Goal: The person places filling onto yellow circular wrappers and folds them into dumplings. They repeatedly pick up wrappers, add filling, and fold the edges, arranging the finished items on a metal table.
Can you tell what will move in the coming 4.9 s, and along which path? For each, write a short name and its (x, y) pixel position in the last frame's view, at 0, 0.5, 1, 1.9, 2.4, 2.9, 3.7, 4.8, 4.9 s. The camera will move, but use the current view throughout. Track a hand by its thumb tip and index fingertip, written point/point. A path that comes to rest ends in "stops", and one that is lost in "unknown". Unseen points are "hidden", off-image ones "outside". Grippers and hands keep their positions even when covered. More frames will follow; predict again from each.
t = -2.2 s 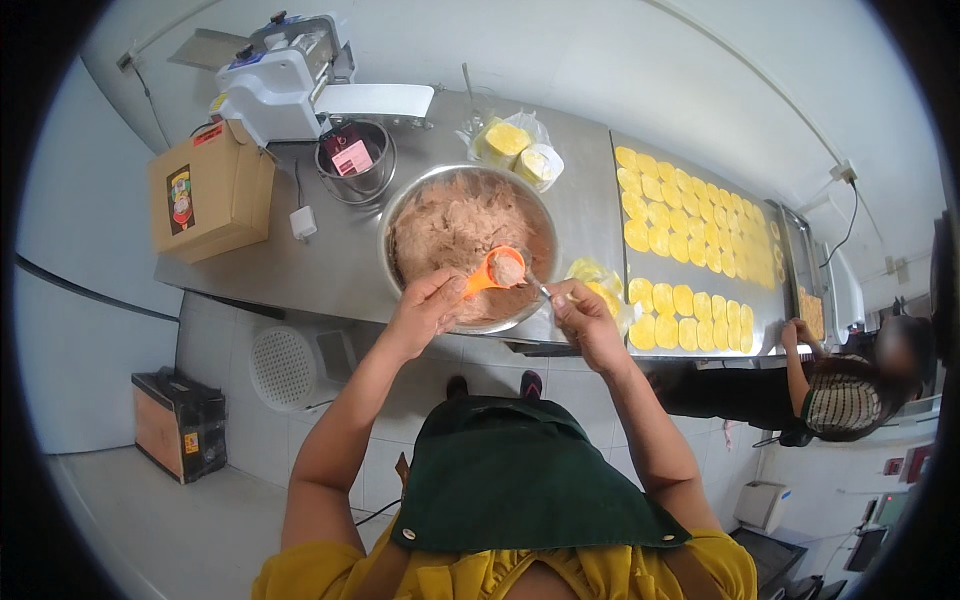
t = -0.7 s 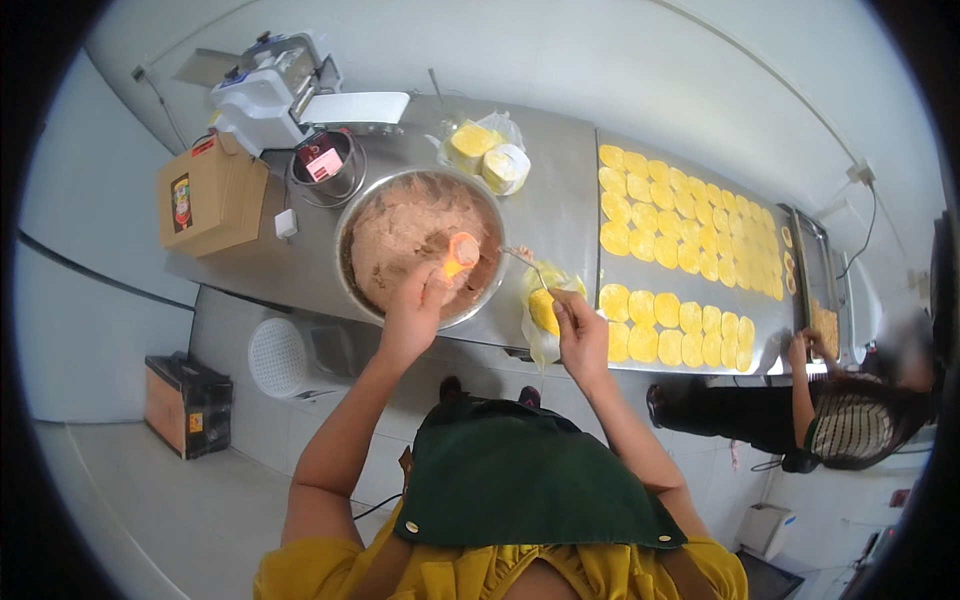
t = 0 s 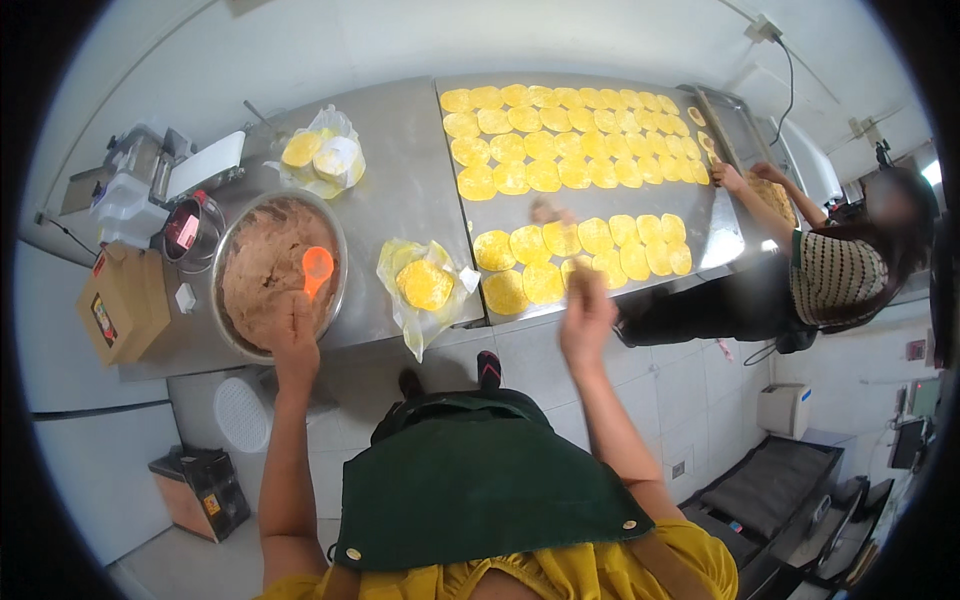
orange plastic measuring scoop: (315, 270) (344, 313) (273, 315) (324, 307) (326, 310) (259, 299) (240, 314) (245, 285) (252, 282)
metal spoon: (564, 237) (364, 308) (354, 286) (354, 228) (356, 225) (286, 274) (255, 288) (319, 276) (338, 263)
left hand: (302, 301)/(310, 303) (328, 338)/(347, 344) (268, 347)/(278, 344) (318, 320)/(316, 325) (318, 328)/(318, 327) (248, 313)/(257, 323) (231, 326)/(240, 332) (235, 304)/(247, 301) (242, 307)/(255, 306)
right hand: (563, 280)/(562, 266) (394, 321)/(389, 325) (380, 295)/(387, 295) (349, 252)/(358, 251) (351, 251)/(360, 249) (318, 295)/(307, 276) (293, 305)/(275, 294) (351, 299)/(341, 287) (366, 292)/(355, 278)

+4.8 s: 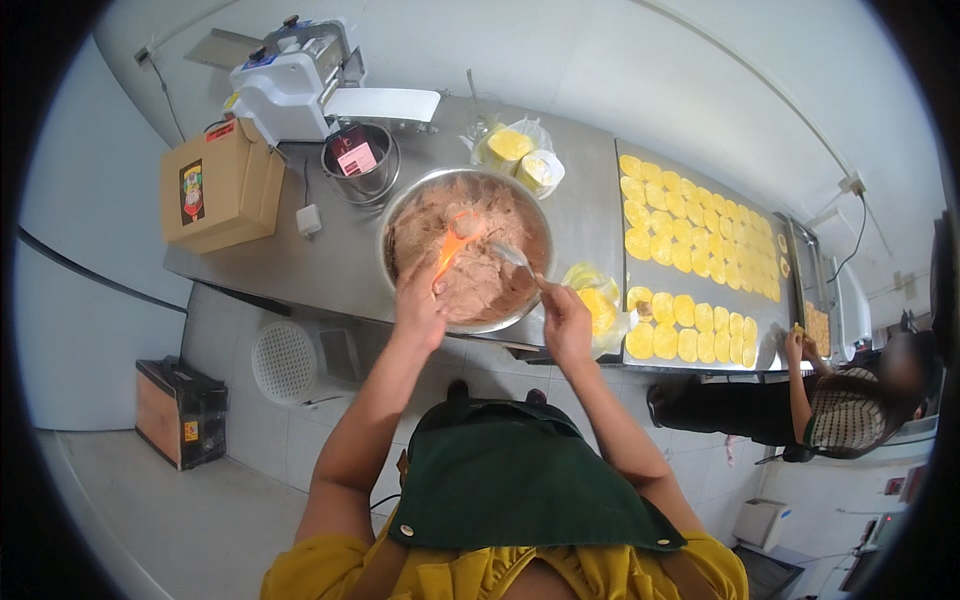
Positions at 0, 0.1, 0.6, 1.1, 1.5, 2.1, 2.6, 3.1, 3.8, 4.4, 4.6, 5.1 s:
orange plastic measuring scoop: (456, 240) (463, 242) (541, 271) (476, 244) (489, 288) (507, 294) (522, 304) (517, 308) (488, 311) (466, 301) (468, 305) (507, 303)
metal spoon: (525, 265) (552, 263) (574, 300) (685, 322) (688, 317) (675, 326) (680, 328) (681, 320) (564, 273) (556, 230) stops
left hand: (434, 253)/(449, 256) (441, 260)/(450, 265) (514, 294)/(508, 295) (459, 268)/(452, 263) (471, 315)/(471, 328) (489, 315)/(489, 326) (507, 325)/(506, 334) (501, 329)/(501, 340) (470, 339)/(486, 350) (465, 327)/(460, 321) (470, 322)/(463, 315) (496, 312)/(488, 311)
right hand: (550, 299)/(546, 284) (568, 298)/(563, 282) (598, 321)/(586, 309) (688, 348)/(690, 337) (683, 346)/(684, 336) (682, 350)/(682, 340) (693, 352)/(689, 345) (695, 330)/(691, 325) (592, 295)/(590, 288) (544, 251)/(554, 253) (539, 250)/(549, 253) (543, 253)/(548, 259)

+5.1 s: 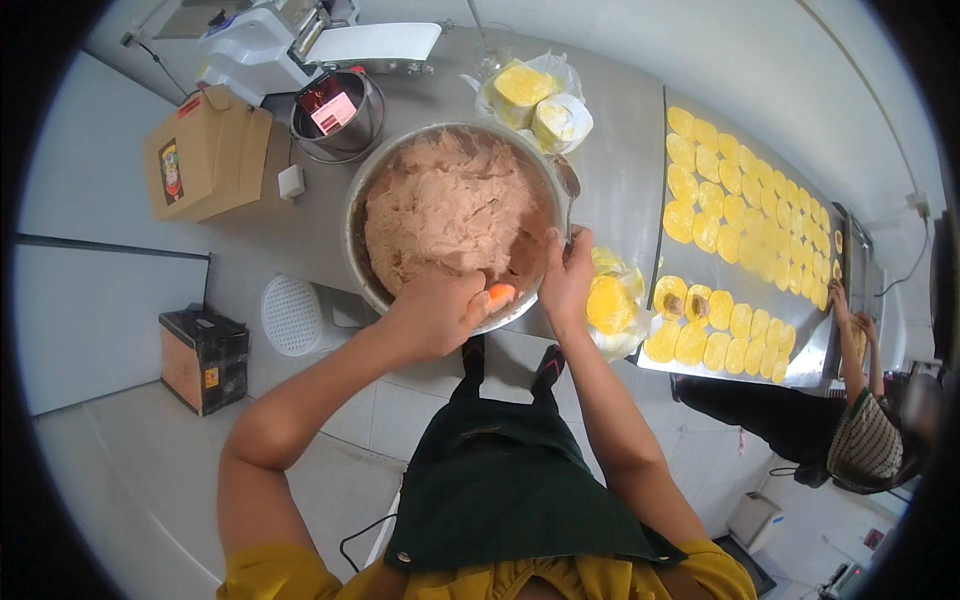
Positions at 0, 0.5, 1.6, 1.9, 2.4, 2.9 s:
orange plastic measuring scoop: (498, 295) (458, 276) (462, 272) (486, 275) (503, 283) (463, 220)
metal spoon: (570, 206) (575, 214) (509, 270) (576, 264) (572, 276) (795, 337)
left hand: (482, 308)/(475, 303) (443, 269)/(442, 287) (444, 284)/(458, 287) (449, 296)/(464, 300) (474, 299)/(473, 301) (439, 258)/(428, 234)
right hand: (554, 231)/(562, 236) (566, 241)/(571, 232) (549, 309)/(534, 277) (600, 314)/(591, 285) (615, 315)/(601, 289) (767, 375)/(776, 349)

